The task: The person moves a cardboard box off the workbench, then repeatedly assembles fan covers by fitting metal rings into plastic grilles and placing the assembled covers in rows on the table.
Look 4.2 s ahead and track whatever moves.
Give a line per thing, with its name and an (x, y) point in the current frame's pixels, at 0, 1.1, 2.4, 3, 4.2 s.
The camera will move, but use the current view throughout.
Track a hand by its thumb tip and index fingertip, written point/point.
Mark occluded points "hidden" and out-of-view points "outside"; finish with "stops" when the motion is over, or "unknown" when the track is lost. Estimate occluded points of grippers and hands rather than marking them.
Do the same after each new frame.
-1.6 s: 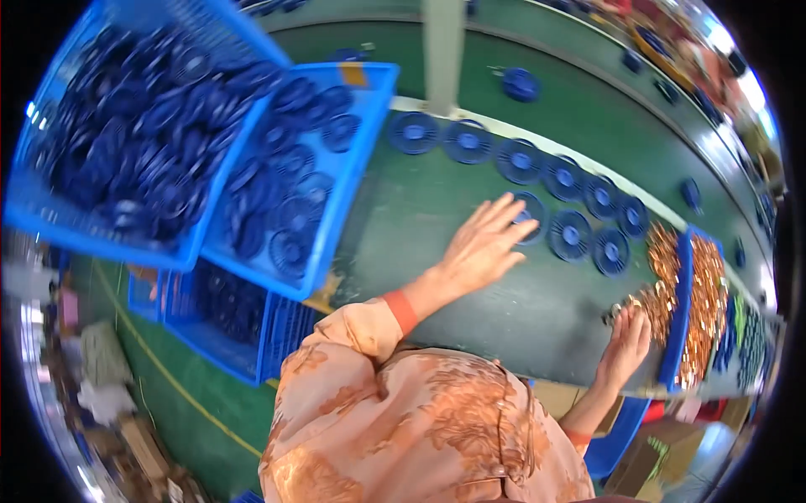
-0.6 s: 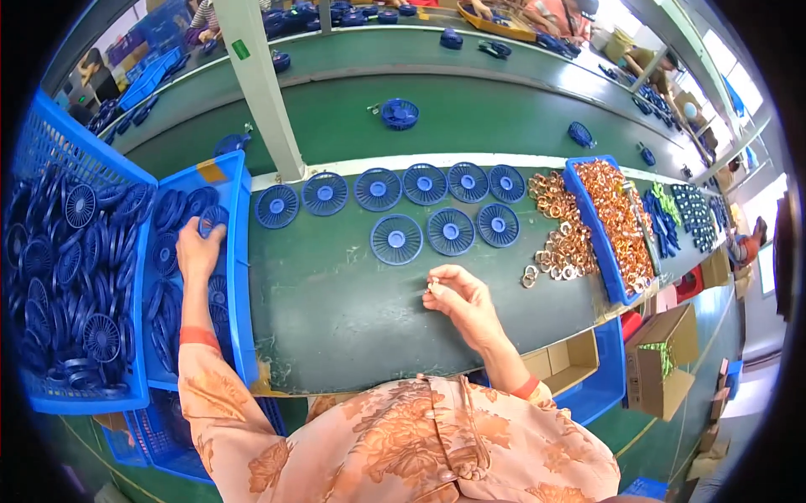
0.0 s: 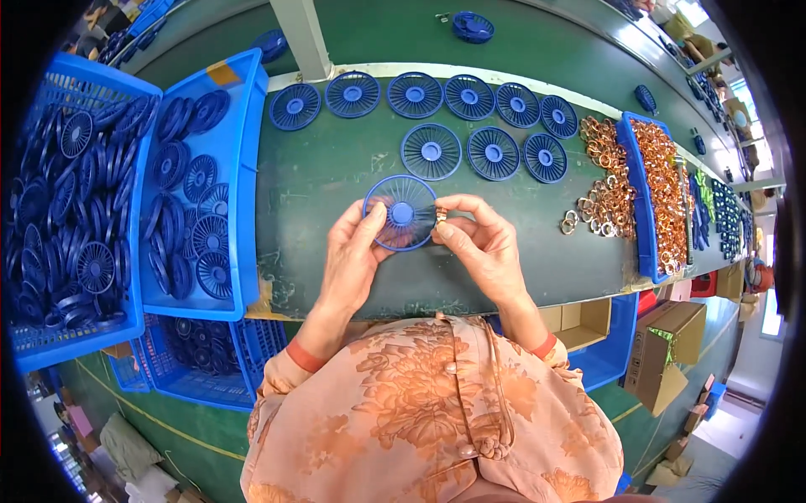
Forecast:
blue plastic fan grille: (401, 213) (407, 235) (371, 150) stops
blue plastic fan grille: hidden hidden hidden (234, 196) (370, 237)
copper metal ring: (441, 216) (403, 237) hidden hidden hidden
copper metal ring: hidden hidden hidden (470, 214) (395, 232)
left hand: (378, 206)/(391, 199) (391, 213)/(401, 223) (388, 185)/(382, 155) (237, 201)/(220, 175) (353, 234)/(357, 220)
right hand: (442, 229)/(441, 204) (413, 248)/(407, 228) (619, 233)/(619, 232) (471, 216)/(470, 206) (398, 246)/(393, 219)

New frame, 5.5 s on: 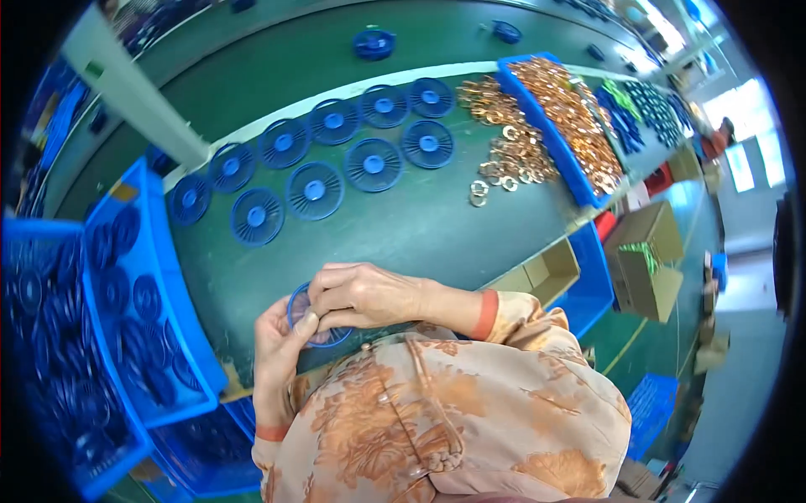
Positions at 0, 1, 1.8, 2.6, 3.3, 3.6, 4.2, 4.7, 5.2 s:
blue plastic fan grille: (319, 314) (219, 253) (212, 245) stops
blue plastic fan grille: (146, 298) (146, 298) (158, 282) (307, 267) (316, 279) (335, 296) (373, 284) (366, 290) (375, 292)
copper metal ring: hidden (485, 188) (422, 208) (348, 255) (309, 284) (326, 300) hidden hidden hidden
left hand: (312, 311)/(316, 295) (240, 262)/(225, 239) (177, 292)/(167, 296) (291, 277)/(290, 276) (301, 280)/(310, 269) (319, 288)/(328, 279) (361, 288)/(361, 268) (353, 289)/(353, 271) (364, 296)/(360, 276)
right hand: (329, 329)/(317, 313) (482, 202)/(489, 197) (431, 212)/(427, 204) (354, 265)/(344, 240) (324, 288)/(314, 271) (343, 311)/(336, 295) (369, 310)/(369, 286) (361, 310)/(368, 287) (368, 290)/(361, 263)

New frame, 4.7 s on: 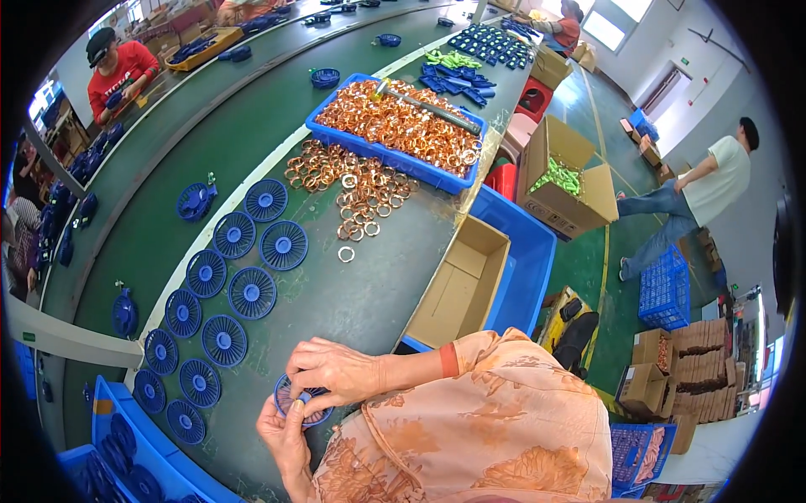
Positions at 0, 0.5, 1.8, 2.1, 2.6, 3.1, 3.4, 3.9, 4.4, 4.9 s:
blue plastic fan grille: (305, 397) (311, 396) (299, 351) (349, 275) (359, 247) (332, 219) stops
blue plastic fan grille: hidden hidden hidden hidden hidden hidden (206, 499) (208, 489) outside (262, 419)
copper metal ring: hidden hidden hidden hidden hidden hidden hidden (315, 332) (265, 393) (265, 410)
left hand: (297, 401)/(290, 386) (307, 402)/(296, 387) (308, 362)/(292, 351) (346, 296)/(349, 277) (359, 269)/(367, 250) (353, 241)/(341, 215) (331, 299)/(311, 276) (213, 493)/(191, 485) (186, 498)/(175, 497) (245, 432)/(252, 414)
right hand: (310, 415)/(304, 395) (303, 399)/(288, 379) (335, 254)/(334, 227) (371, 211)/(374, 202) (362, 197)/(367, 191) (381, 175)/(383, 172) (407, 163)/(402, 164) (317, 326)/(311, 321) (267, 392)/(253, 384) (274, 414)/(254, 401)

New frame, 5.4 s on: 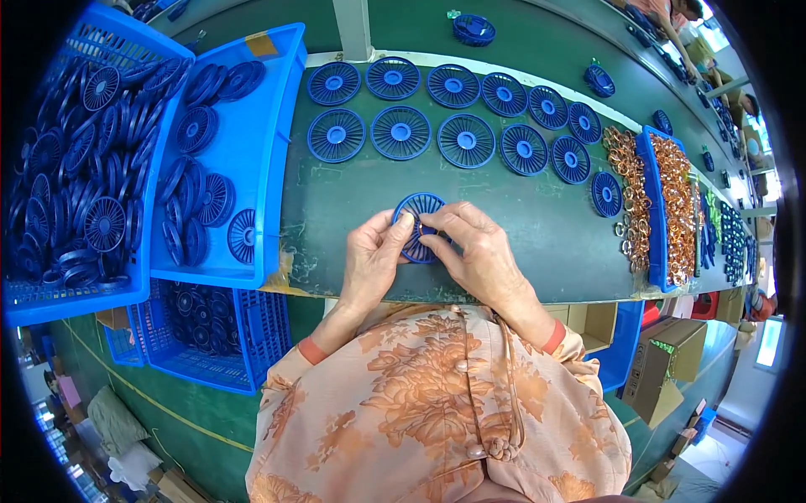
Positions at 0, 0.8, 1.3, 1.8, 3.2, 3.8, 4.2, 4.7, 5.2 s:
blue plastic fan grille: (421, 228) (374, 210) (323, 200) stops
blue plastic fan grille: (246, 236) (246, 236) (246, 236) (248, 231) (416, 212) (415, 237) (407, 226) (391, 202) (387, 193)
copper metal ring: hidden hidden hidden (483, 221) (416, 214) (412, 232) (416, 233) hidden hidden
left hand: (405, 215)/(420, 216) (376, 222)/(372, 205) (350, 224)/(340, 203) (254, 246)/(242, 217) (399, 214)/(411, 207) (405, 230)/(414, 224) (416, 232)/(408, 221) (405, 236)/(407, 212) (238, 178)/(220, 153)
right hand: (430, 240)/(429, 220) (599, 224)/(610, 217) (623, 227)/(620, 230) (489, 218)/(488, 214) (426, 226)/(428, 202) (425, 252)/(425, 232) (595, 238)/(607, 230) (630, 267)/(632, 272) (605, 235)/(598, 226)

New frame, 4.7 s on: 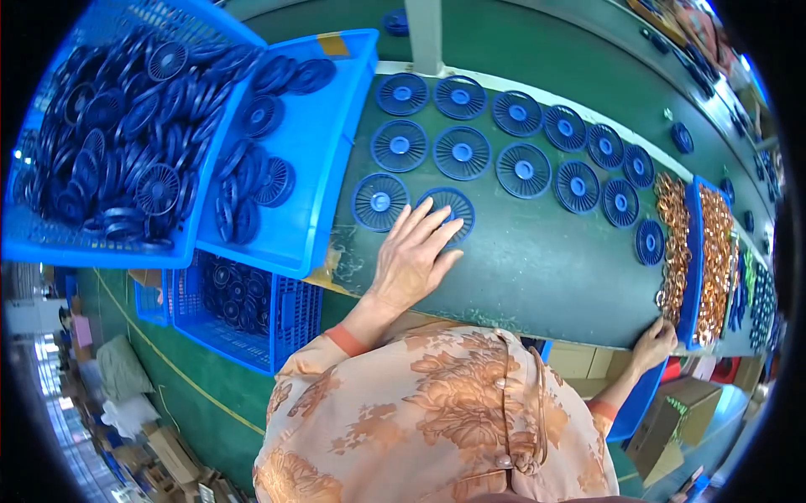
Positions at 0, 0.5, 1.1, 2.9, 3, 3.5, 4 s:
blue plastic fan grille: (273, 181) (278, 181) (284, 180) (497, 261) (500, 245) (500, 229) (507, 226)
copper metal ring: hidden (633, 278) (524, 249) (497, 267) (503, 252) hidden hidden
left hand: (452, 251)/(458, 227) (300, 167)/(285, 141) (293, 197)/(277, 169) (494, 268)/(500, 250) (490, 258)/(504, 240) (495, 266)/(507, 242) (355, 177)/(337, 153)
right hand: (662, 318)/(663, 323) (643, 281)/(637, 271) (522, 247)/(523, 231) (508, 290)/(513, 274) (617, 272)/(629, 260) (665, 272)/(670, 272) (691, 273)/(686, 267)

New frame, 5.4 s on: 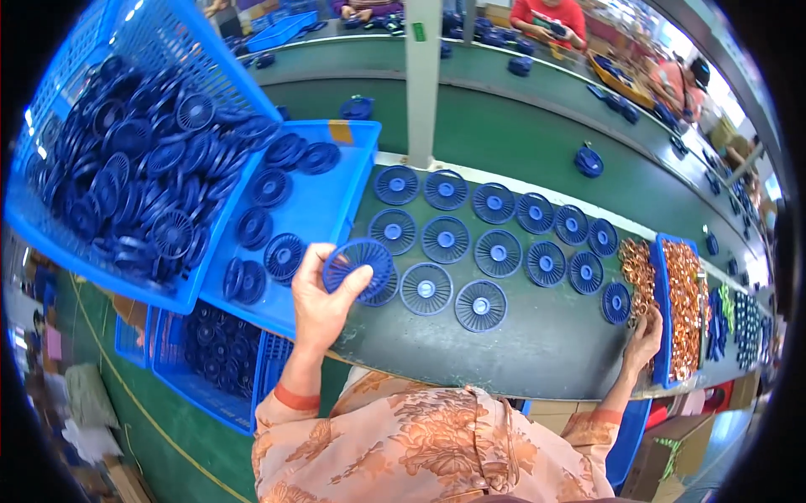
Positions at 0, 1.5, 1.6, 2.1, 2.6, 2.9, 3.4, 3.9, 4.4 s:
blue plastic fan grille: (358, 269) (480, 316) (479, 316) (481, 311) (481, 322) (481, 320) (522, 336) (557, 321) (538, 309)
copper metal ring: hidden (521, 328) (511, 327) (480, 315) (476, 322) (473, 319) (508, 341) hidden hidden
left hand: (369, 270)/(349, 263) (463, 307)/(464, 301) (458, 304)/(463, 302) (460, 301)/(471, 303) (468, 311)/(474, 314) (465, 307)/(472, 312) (505, 339)/(508, 325) (531, 335)/(553, 325) (436, 285)/(440, 271)
right hand: (645, 317)/(649, 308) (523, 330)/(523, 317) (516, 331)/(516, 317) (484, 327)/(489, 309) (481, 333)/(485, 318) (477, 333)/(481, 316) (521, 350)/(549, 314) (621, 353)/(632, 351) (643, 340)/(640, 337)

